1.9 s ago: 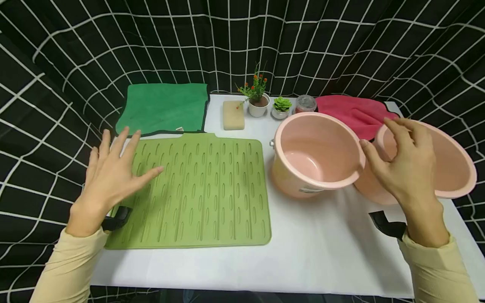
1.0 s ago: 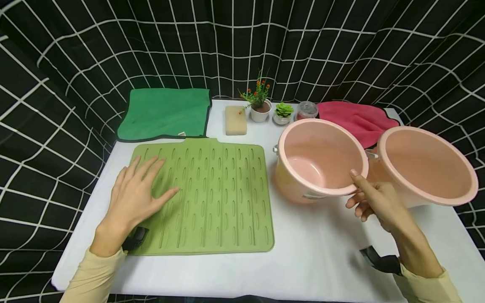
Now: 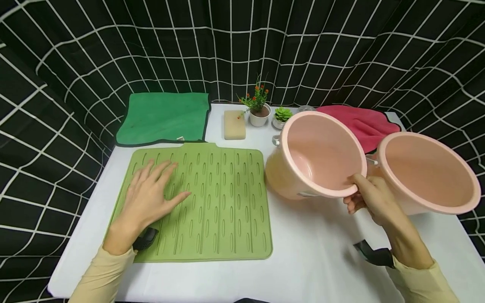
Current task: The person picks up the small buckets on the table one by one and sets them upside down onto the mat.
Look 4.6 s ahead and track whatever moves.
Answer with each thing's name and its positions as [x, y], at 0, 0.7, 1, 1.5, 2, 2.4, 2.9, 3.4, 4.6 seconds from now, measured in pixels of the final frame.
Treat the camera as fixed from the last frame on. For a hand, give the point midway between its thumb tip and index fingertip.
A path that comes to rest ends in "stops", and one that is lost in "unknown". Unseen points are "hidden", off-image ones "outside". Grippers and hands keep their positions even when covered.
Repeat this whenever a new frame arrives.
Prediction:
small pink bucket: [314, 158] [274, 160] [261, 162] [242, 171] [234, 173] [227, 171] [207, 166] [162, 166] [125, 190]
left hand: [187, 179] [210, 174] [219, 170] [208, 180] [205, 184] [200, 181] [181, 176] [135, 179] [100, 197]
right hand: [349, 186] [314, 191] [305, 193] [291, 197] [283, 193] [277, 188] [273, 184] [311, 174] [316, 175]

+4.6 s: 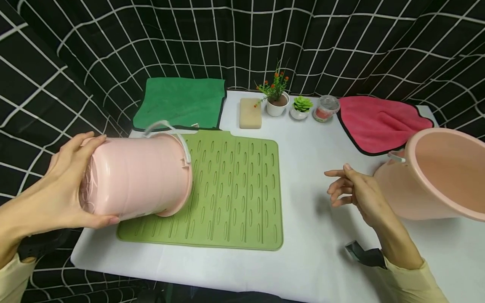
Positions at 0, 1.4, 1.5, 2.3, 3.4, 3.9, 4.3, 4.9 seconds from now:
small pink bucket: [138, 176] [178, 170] [162, 170] stops
pink bucket with large label: [435, 176] [435, 176] [435, 176] [435, 176] [443, 178] [440, 174] [435, 169] [400, 161]
left hand: [115, 182] [179, 159] [177, 160] [150, 179] [176, 196] [179, 198] [183, 197] [200, 196]
right hand: [338, 172] [342, 179] [347, 179] [431, 193] [448, 192] [449, 193] [447, 196] [426, 196]

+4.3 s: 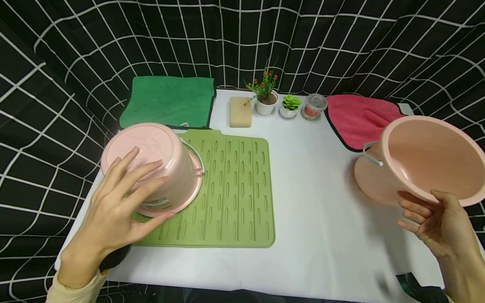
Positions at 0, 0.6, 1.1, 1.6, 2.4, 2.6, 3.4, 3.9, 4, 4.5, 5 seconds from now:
pink bucket with large label: [417, 162] [384, 155] [357, 152] [333, 151] [305, 147] [298, 148] [275, 157] [275, 155] [276, 155] [272, 149] [268, 145]
left hand: [174, 197] [191, 195] [213, 199] [232, 200] [242, 169] [239, 159] [234, 164] [229, 167] [229, 168] [234, 165] [236, 164]
right hand: [428, 188] [408, 189] [383, 190] [365, 193] [348, 193] [345, 195] [330, 200] [325, 194] [325, 194] [316, 187] [325, 175]

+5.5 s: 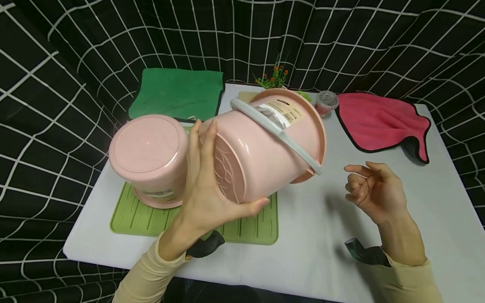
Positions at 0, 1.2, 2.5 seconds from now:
pink bucket with large label: [262, 146] [247, 174] hidden
left hand: [246, 162] [257, 175] unknown
right hand: [363, 165] [372, 161] unknown

